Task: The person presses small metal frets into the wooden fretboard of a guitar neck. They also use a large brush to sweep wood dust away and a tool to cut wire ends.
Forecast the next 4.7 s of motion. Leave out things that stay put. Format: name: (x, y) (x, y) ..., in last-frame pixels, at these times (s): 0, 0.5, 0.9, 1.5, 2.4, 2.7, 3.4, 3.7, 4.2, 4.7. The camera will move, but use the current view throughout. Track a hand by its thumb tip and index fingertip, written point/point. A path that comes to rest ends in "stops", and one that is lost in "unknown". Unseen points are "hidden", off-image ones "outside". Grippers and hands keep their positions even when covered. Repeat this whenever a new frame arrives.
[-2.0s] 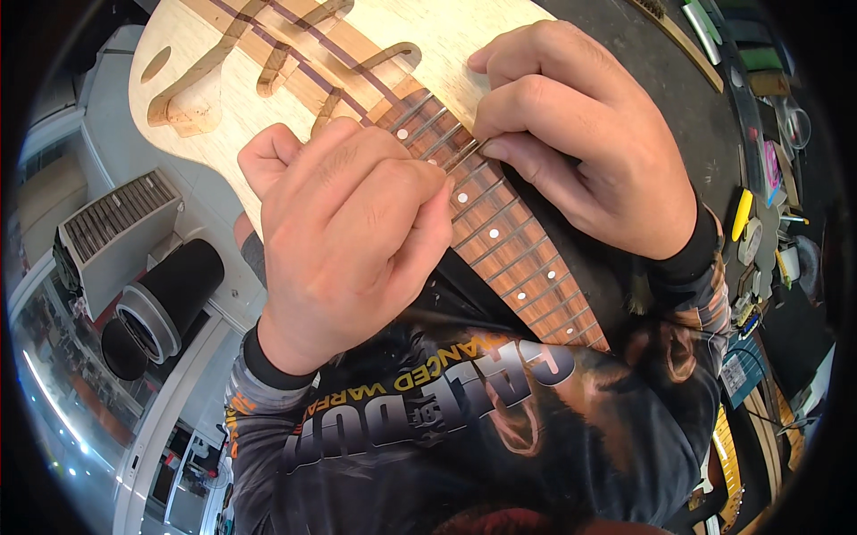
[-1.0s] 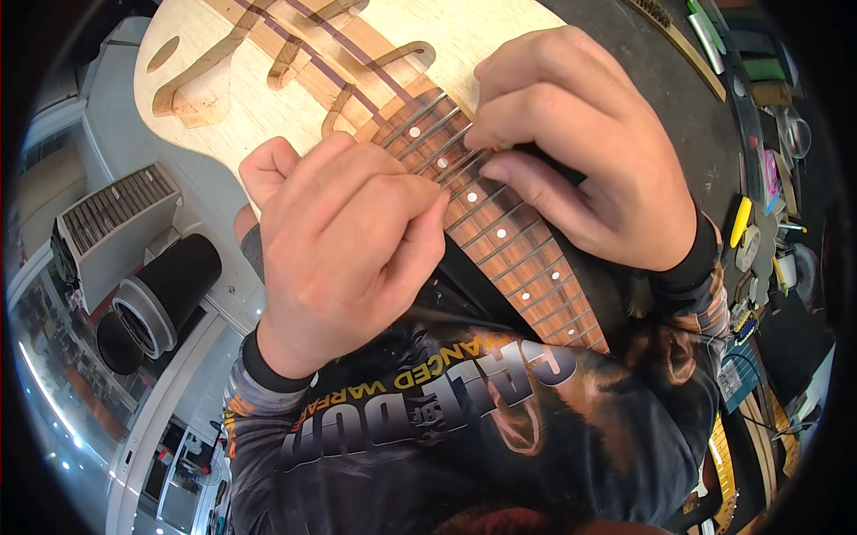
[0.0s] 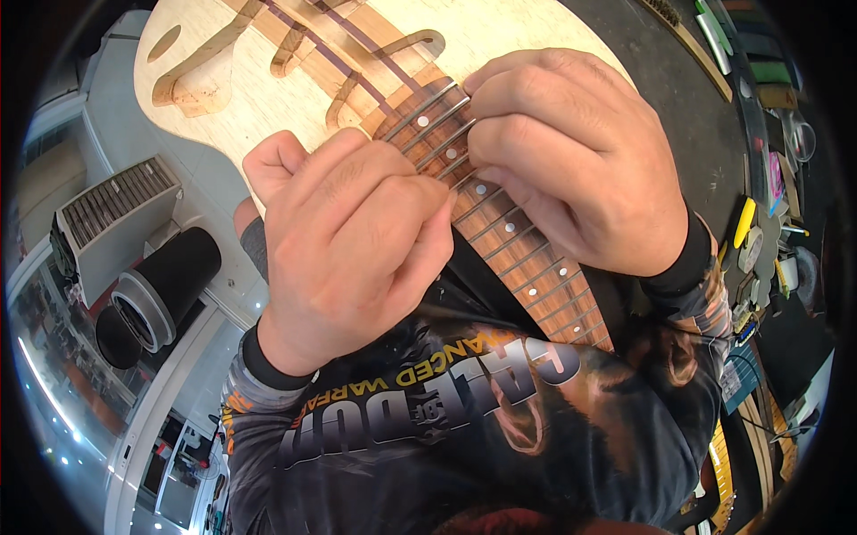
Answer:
right hand: (499, 174)/(491, 146) (498, 173)/(491, 153) (502, 164)/(501, 145) (496, 171)/(489, 147) (493, 173)/(487, 144) (496, 172)/(485, 144) (502, 155)/(481, 124) (490, 181)/(480, 159) (485, 178)/(476, 154) (487, 173)/(477, 149)

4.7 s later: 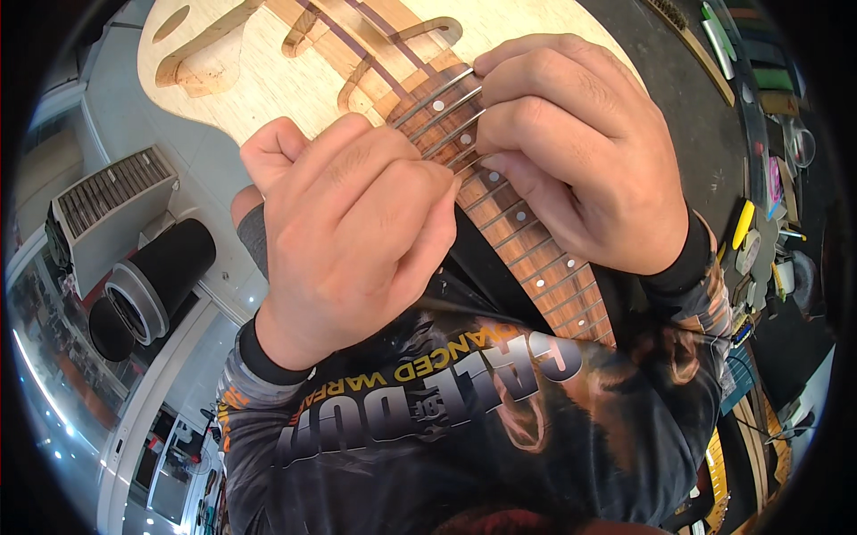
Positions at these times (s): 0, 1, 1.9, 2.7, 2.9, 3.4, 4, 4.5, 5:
thin metal scraper blade: (469, 166) (467, 156) (454, 164) (453, 170) (454, 174) (451, 172) (451, 169) (451, 189) (460, 195)
left hand: (423, 180)/(436, 185) (425, 176)/(436, 185) (413, 184)/(425, 186) (413, 184)/(424, 185) (413, 193)/(423, 194) (413, 187)/(421, 191) (416, 187)/(420, 193) (408, 201)/(413, 198) (409, 201)/(415, 208)
right hand: (499, 164)/(493, 138) (500, 158)/(492, 133) (492, 161)/(484, 138) (477, 148)/(476, 135) (473, 167)/(475, 152) (475, 165)/(476, 145) (472, 173)/(478, 155) (494, 181)/(483, 156) (491, 183)/(486, 161)

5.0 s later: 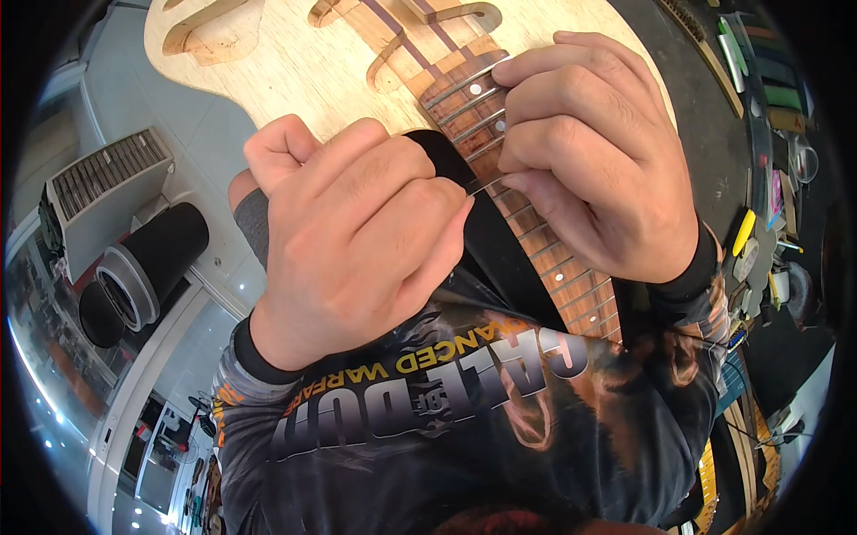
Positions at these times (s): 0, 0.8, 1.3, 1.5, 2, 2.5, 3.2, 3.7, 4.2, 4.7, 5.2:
thin metal scraper blade: (486, 185) (484, 181) (482, 146) (502, 178) (506, 132) (448, 29) (528, 151) (521, 142) (521, 157) (530, 148) (529, 136)
left hand: (429, 188)/(441, 194) (433, 189)/(442, 191) (436, 170)/(448, 176) (444, 181)/(455, 189) (447, 150)/(467, 160) (408, 91)/(398, 82) (473, 171)/(492, 157) (461, 154)/(494, 140) (466, 183)/(494, 154) (471, 179)/(501, 150) (464, 160)/(495, 142)
right hand: (517, 174)/(518, 151) (519, 173)/(518, 146) (524, 145)/(524, 123) (533, 167)/(534, 143) (542, 122)/(543, 99) (644, 71)/(633, 19) (556, 149)/(566, 97) (557, 136)/(566, 111) (561, 146)/(571, 119) (564, 142)/(576, 115) (564, 134)/(578, 107)

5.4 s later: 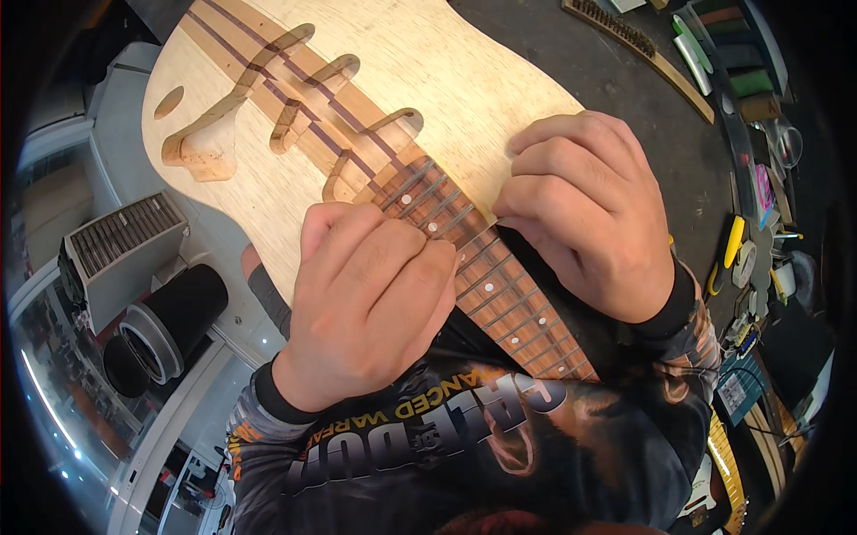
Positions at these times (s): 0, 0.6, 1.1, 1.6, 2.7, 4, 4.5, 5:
thin metal scraper blade: (477, 234) (475, 216) (478, 222) (471, 215) (464, 221) (458, 229) (460, 248) (463, 235)
left hand: (430, 268)/(442, 241) (426, 246)/(444, 230) (427, 250)/(446, 235) (421, 248)/(438, 234) (421, 262)/(431, 245) (415, 264)/(426, 249) (418, 268)/(428, 257) (418, 259)/(428, 245)
right hand: (515, 214)/(515, 193) (513, 203)/(510, 179) (515, 203)/(512, 183) (513, 203)/(510, 181) (508, 213)/(503, 191) (506, 219)/(493, 198) (506, 225)/(493, 208) (508, 216)/(496, 196)

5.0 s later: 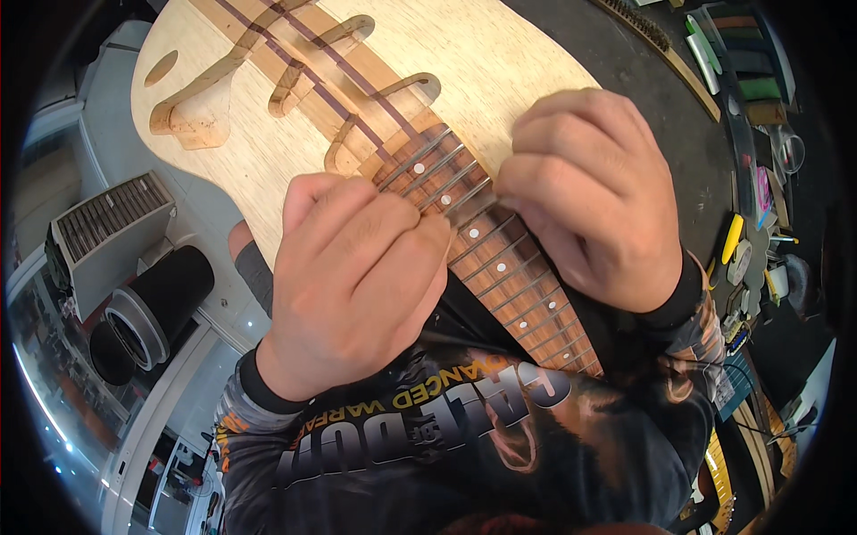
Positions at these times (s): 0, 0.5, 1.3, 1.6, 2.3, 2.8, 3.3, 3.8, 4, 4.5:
thin metal scraper blade: (473, 213) (482, 195) (486, 219) (474, 219) (462, 237) (458, 213) (457, 236) (447, 227) (446, 221) (443, 219)
left hand: (423, 237)/(438, 221) (428, 229)/(445, 215) (428, 242)/(447, 228) (418, 249)/(431, 235) (417, 253)/(430, 240) (412, 244)/(425, 231) (411, 256)/(421, 241) (406, 249)/(413, 243) (401, 242)/(407, 238) (402, 242)/(408, 237)
right hand: (519, 196)/(511, 173) (522, 190)/(517, 168) (530, 194)/(522, 171) (515, 202)/(504, 160) (503, 216)/(496, 193) (506, 204)/(496, 181) (498, 216)/(490, 194) (492, 211)/(483, 188) (492, 206)/(481, 186) (487, 203)/(483, 181)

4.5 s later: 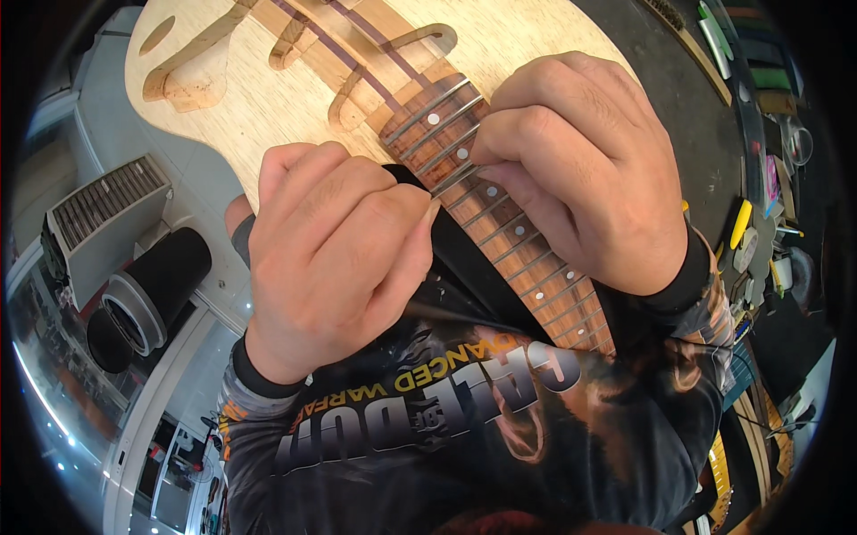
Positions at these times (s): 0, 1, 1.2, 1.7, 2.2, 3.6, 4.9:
thin metal scraper blade: (454, 182) (454, 192) (452, 196) (455, 205) (447, 196) (490, 159) (487, 151)
left hand: (408, 207)/(416, 199) (406, 217)/(416, 206) (405, 217)/(413, 205) (404, 226)/(413, 213) (402, 222)/(406, 210) (441, 186)/(455, 174) (445, 188)/(461, 178)
right hand: (500, 168)/(498, 140) (503, 179)/(497, 154) (504, 180)/(495, 155) (504, 191)/(494, 163) (503, 184)/(490, 154) (534, 148)/(531, 114) (530, 149)/(533, 124)

